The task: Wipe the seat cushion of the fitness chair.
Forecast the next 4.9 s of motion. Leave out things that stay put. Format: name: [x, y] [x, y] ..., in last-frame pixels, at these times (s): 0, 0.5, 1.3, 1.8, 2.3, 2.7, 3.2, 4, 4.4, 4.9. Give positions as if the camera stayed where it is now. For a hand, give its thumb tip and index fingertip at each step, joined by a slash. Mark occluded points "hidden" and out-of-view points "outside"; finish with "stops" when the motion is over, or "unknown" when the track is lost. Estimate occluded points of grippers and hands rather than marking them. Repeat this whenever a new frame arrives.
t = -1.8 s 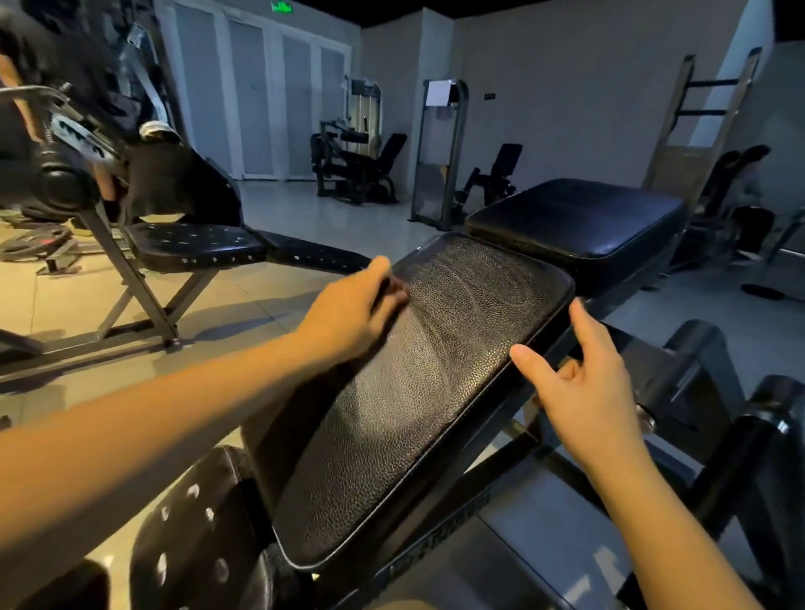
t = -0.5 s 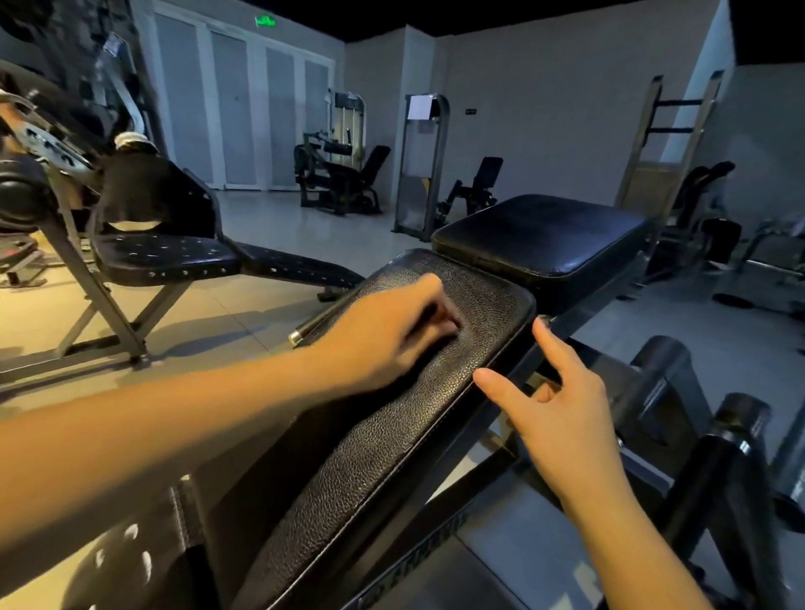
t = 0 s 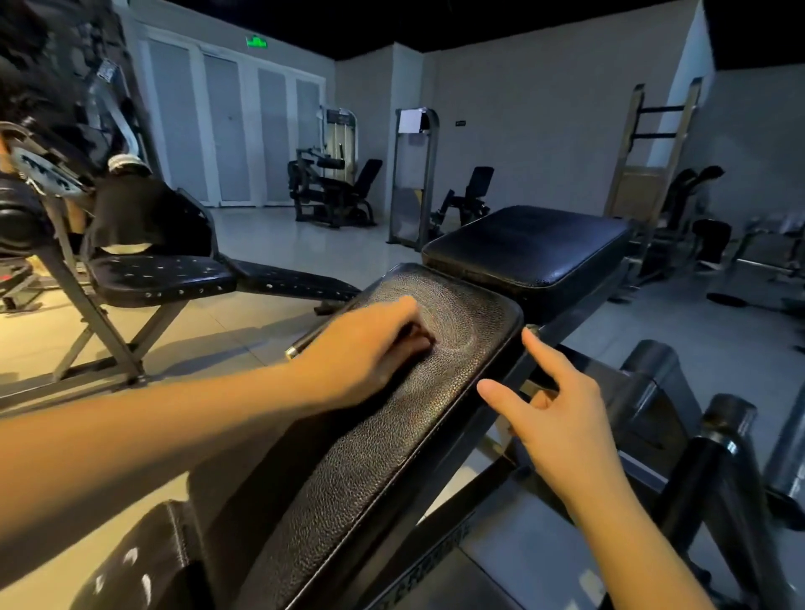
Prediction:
reddish-brown cloth: [416, 333] [416, 351] [394, 308] [388, 307] [350, 327] [332, 316] [357, 294] [477, 360] [465, 256] [421, 248]
left hand: [424, 341]/[410, 333] [425, 366]/[411, 357] [408, 316]/[387, 312] [398, 314]/[376, 310] [360, 334]/[340, 330] [347, 321]/[324, 320] [371, 299]/[348, 298] [478, 376]/[468, 361] [472, 266]/[453, 260] [429, 254]/[408, 251]
right hand: [482, 383]/[527, 320] [498, 357]/[525, 320] [493, 356]/[529, 319] [491, 359]/[527, 318] [492, 361]/[526, 323] [481, 364]/[526, 321] [484, 368]/[529, 320] [505, 354]/[525, 318] [506, 358]/[525, 318] [508, 365]/[526, 322]

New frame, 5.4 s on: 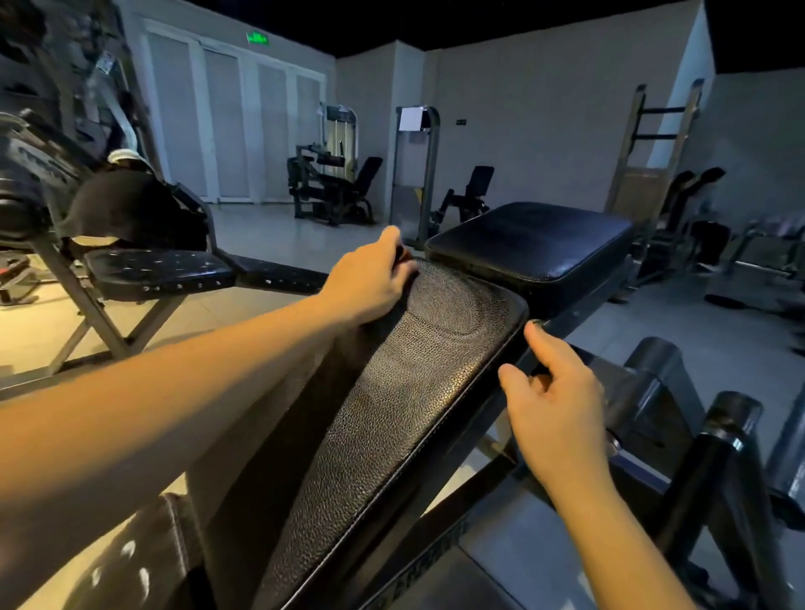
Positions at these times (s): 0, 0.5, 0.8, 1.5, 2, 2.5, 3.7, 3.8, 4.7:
reddish-brown cloth: [405, 255] [394, 280] [475, 358] [360, 327] [380, 279] [372, 277] [449, 281] [458, 350] [466, 324]
left hand: [416, 262]/[394, 256] [405, 284]/[383, 280] [482, 370]/[463, 357] [372, 335]/[353, 329] [392, 285]/[368, 281] [387, 281]/[362, 279] [460, 292]/[437, 286] [467, 364]/[452, 352] [473, 336]/[452, 326]
right hand: [510, 362]/[533, 314] [499, 377]/[525, 312] [513, 371]/[528, 309] [513, 366]/[531, 315] [517, 366]/[529, 317] [509, 374]/[530, 319] stops

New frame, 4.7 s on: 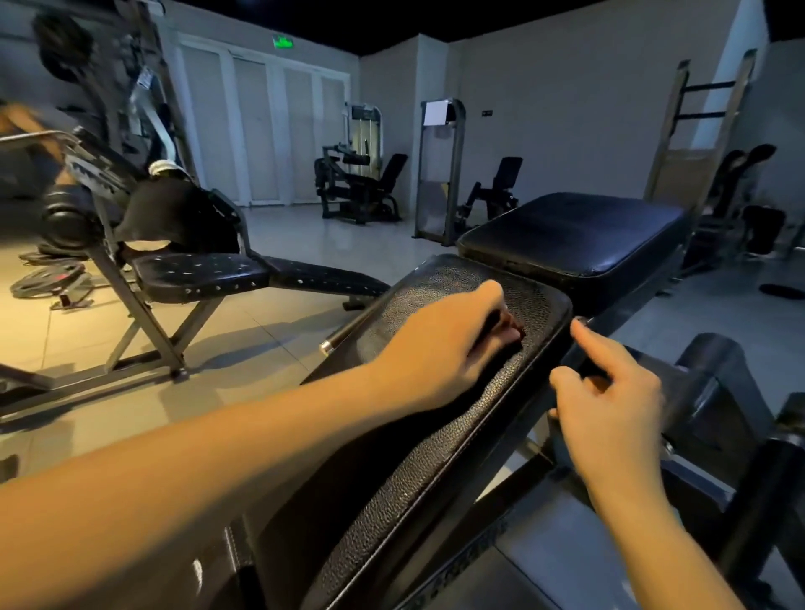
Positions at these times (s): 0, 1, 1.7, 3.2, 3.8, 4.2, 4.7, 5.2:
reddish-brown cloth: [506, 323] [515, 274] [472, 262] [440, 351] [380, 302] [383, 303] [383, 311] [404, 327]
left hand: [514, 335]/[490, 325] [520, 284]/[497, 274] [482, 271]/[459, 265] [451, 358]/[432, 351] [394, 294]/[369, 287] [388, 298]/[375, 299] [371, 321]/[373, 308] [392, 327]/[398, 329]

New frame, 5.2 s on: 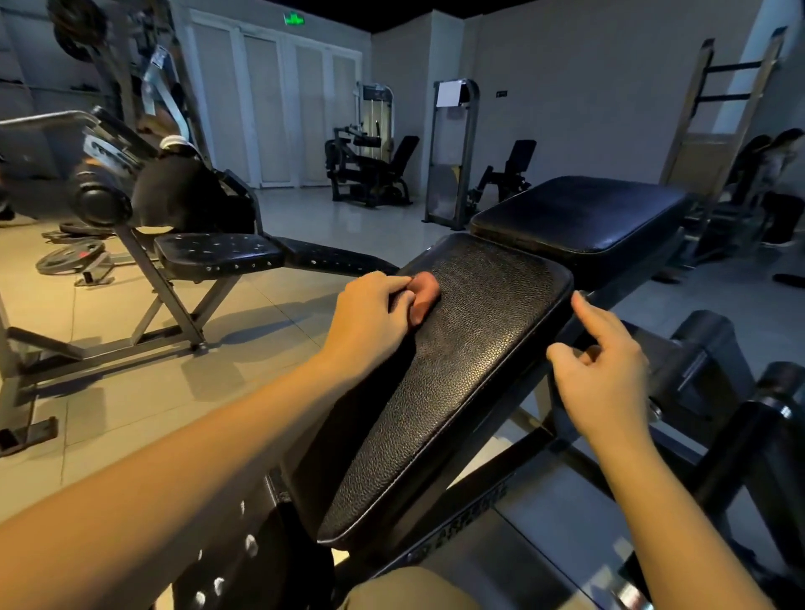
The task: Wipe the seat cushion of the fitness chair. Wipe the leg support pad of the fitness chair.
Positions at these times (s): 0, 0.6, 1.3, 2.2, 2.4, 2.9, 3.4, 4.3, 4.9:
reddish-brown cloth: [420, 297] [415, 329] [497, 322] [547, 292] [439, 276] [427, 347] [446, 469] outside outside
left hand: [410, 296]/[414, 299] [416, 345]/[422, 325] [488, 335]/[502, 308] [544, 304]/[551, 277] [435, 285]/[441, 269] [431, 357]/[429, 335] [461, 442]/[467, 456] outside outside
right hand: [556, 342]/[581, 289] [556, 344]/[582, 288] [550, 345]/[577, 291] [558, 346]/[578, 291] [559, 350]/[577, 291] [560, 362]/[571, 311] [488, 441]/[475, 405] outside outside

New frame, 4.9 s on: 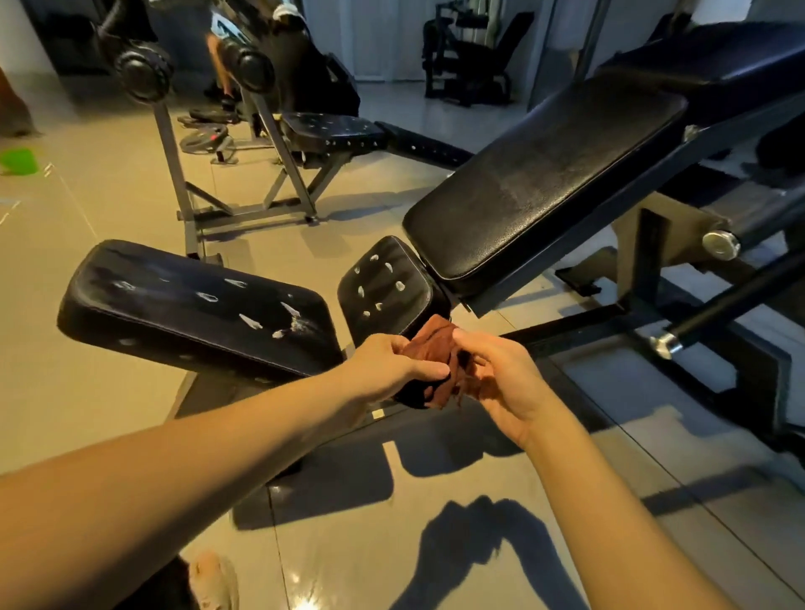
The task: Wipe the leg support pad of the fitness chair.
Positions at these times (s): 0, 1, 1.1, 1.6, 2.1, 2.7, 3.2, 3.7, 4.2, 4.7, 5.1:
reddish-brown cloth: [436, 361] [436, 333] [425, 347] [430, 338] [424, 340] [438, 336] [425, 327] [453, 344] [420, 337] [383, 392] [389, 378]
left hand: [450, 370]/[436, 362] [392, 342]/[390, 317] [393, 338]/[393, 309] [392, 333]/[406, 307] [392, 334]/[404, 308] [393, 332]/[404, 307] [392, 333]/[405, 307] [393, 332]/[406, 306] [388, 334]/[397, 309] [385, 339]/[380, 323] [385, 337]/[380, 324]
right hand: [453, 336]/[438, 343] [455, 309]/[460, 306] [441, 324]/[444, 321] [448, 315]/[451, 317] [434, 322]/[442, 327] [447, 317]/[454, 321] [422, 326]/[428, 331] [470, 320]/[472, 327] [418, 322]/[429, 330] [397, 364]/[399, 365] [411, 356]/[407, 356]

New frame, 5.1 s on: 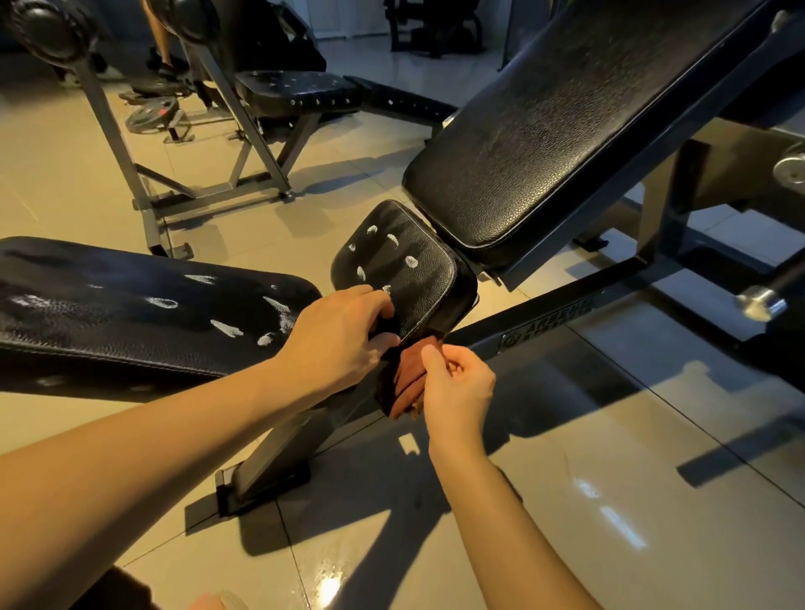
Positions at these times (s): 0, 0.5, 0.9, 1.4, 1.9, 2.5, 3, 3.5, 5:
reddish-brown cloth: [410, 377] [407, 386] [416, 378] [415, 384] [409, 396] [404, 398] [435, 374] [414, 367] [376, 311]
left hand: [399, 329]/[391, 312] [401, 329]/[390, 312] [400, 328]/[390, 313] [399, 328]/[390, 309] [397, 327]/[389, 309] [401, 328]/[391, 309] [401, 329]/[390, 310] [402, 329]/[391, 310] [358, 270]/[372, 274]
right hand: [434, 347]/[429, 349] [430, 350]/[421, 357] [434, 341]/[429, 345] [432, 341]/[428, 344] [422, 351]/[419, 358] [422, 350]/[419, 361] [467, 344]/[462, 357] [428, 342]/[428, 348] [405, 280]/[374, 269]

